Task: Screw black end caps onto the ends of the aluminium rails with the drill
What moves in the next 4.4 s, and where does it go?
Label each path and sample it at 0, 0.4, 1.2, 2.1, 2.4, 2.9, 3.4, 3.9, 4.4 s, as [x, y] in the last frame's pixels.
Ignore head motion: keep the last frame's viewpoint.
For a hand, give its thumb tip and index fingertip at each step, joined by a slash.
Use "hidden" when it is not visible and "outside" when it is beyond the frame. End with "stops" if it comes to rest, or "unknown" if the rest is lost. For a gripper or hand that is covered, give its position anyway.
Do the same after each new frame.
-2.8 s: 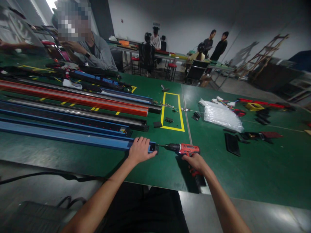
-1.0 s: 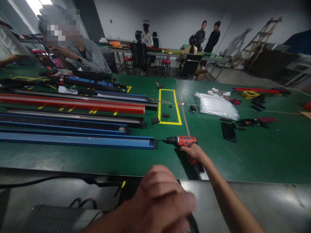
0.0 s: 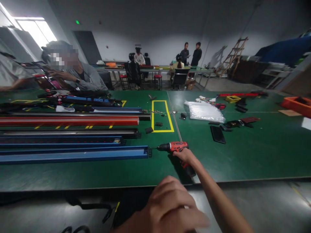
left hand: [195, 217]/[199, 209] [147, 155]/[143, 146] [146, 158]/[149, 150] stops

